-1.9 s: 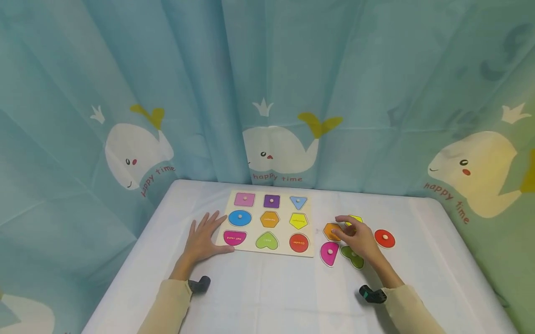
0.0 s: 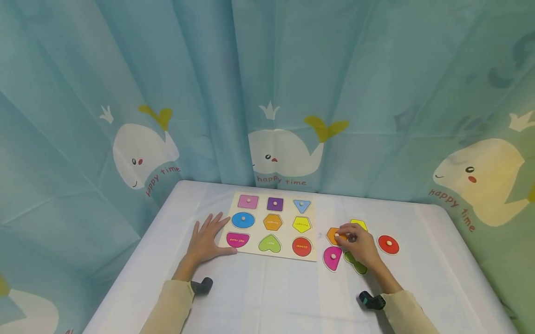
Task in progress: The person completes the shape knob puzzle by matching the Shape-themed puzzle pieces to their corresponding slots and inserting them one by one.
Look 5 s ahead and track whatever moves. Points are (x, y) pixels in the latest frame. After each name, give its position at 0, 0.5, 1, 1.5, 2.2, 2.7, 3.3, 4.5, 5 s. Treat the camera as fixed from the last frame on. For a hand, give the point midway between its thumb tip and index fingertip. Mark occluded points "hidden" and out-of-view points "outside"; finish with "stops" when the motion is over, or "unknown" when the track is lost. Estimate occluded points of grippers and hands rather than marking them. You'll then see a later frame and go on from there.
orange hexagon puzzle piece: (336, 236) (334, 233) (330, 223) (320, 217) (295, 214) (277, 219) (273, 222) stops
right hand: (336, 237) (335, 234) (331, 224) (319, 217) (294, 214) (278, 219) (272, 222) (274, 224) (298, 217)

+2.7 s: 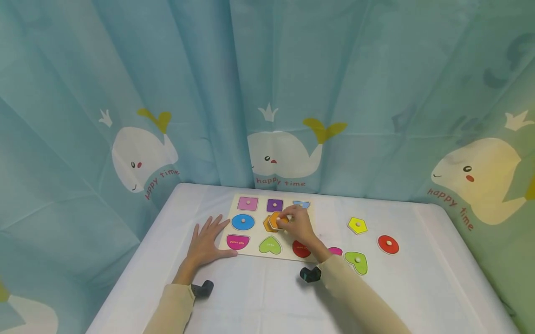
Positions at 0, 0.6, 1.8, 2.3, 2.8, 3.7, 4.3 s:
right hand: (278, 221) (272, 224) (274, 225) (297, 218) (327, 215) (360, 214) (358, 222)

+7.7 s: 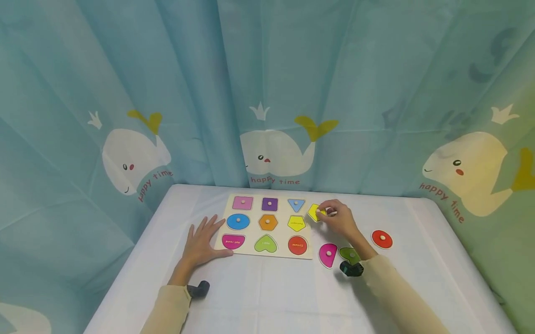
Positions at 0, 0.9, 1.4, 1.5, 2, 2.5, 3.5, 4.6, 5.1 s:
yellow pentagon puzzle piece: (317, 213) (297, 220) stops
right hand: (319, 213) (298, 221) (296, 223) (296, 223) (297, 223) (296, 223) (311, 223) (328, 256) (327, 252)

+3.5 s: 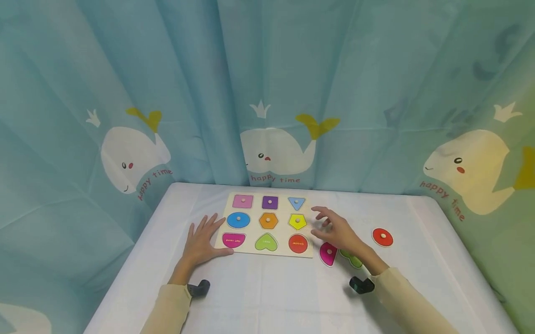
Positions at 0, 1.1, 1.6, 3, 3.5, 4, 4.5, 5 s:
magenta semicircle puzzle piece: (328, 253) (328, 252) (327, 248) (276, 224) (255, 225) (237, 233) (233, 238) (233, 239)
right hand: (312, 222) (329, 254) (328, 251) (276, 225) (253, 225) (236, 233) (232, 238) (231, 239)

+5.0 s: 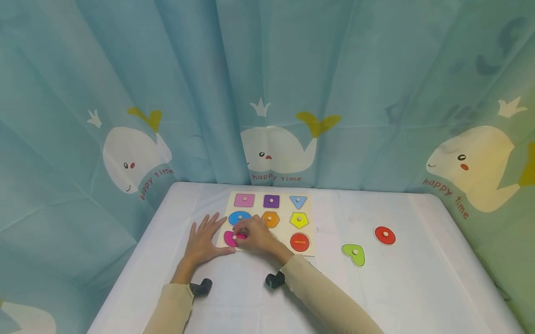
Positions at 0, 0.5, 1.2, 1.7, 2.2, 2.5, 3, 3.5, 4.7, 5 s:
right hand: (233, 238) (234, 238) (233, 239) (233, 235) (249, 231) (266, 229) (299, 228) (331, 235) (354, 252) (355, 254)

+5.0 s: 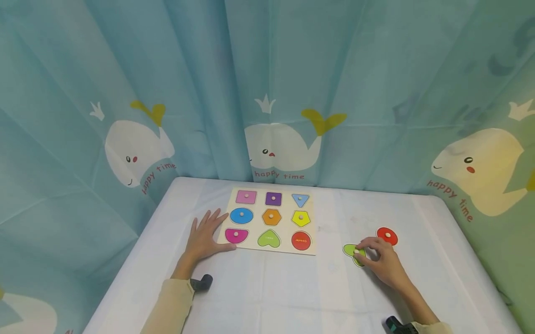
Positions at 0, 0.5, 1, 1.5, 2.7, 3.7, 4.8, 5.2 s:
green heart puzzle piece: (355, 253) (355, 254) (355, 254) (355, 251) (330, 217) (284, 219) (270, 237) (269, 238)
right hand: (356, 254) (357, 254) (357, 255) (356, 251) (329, 217) (285, 220) (269, 236) (268, 239)

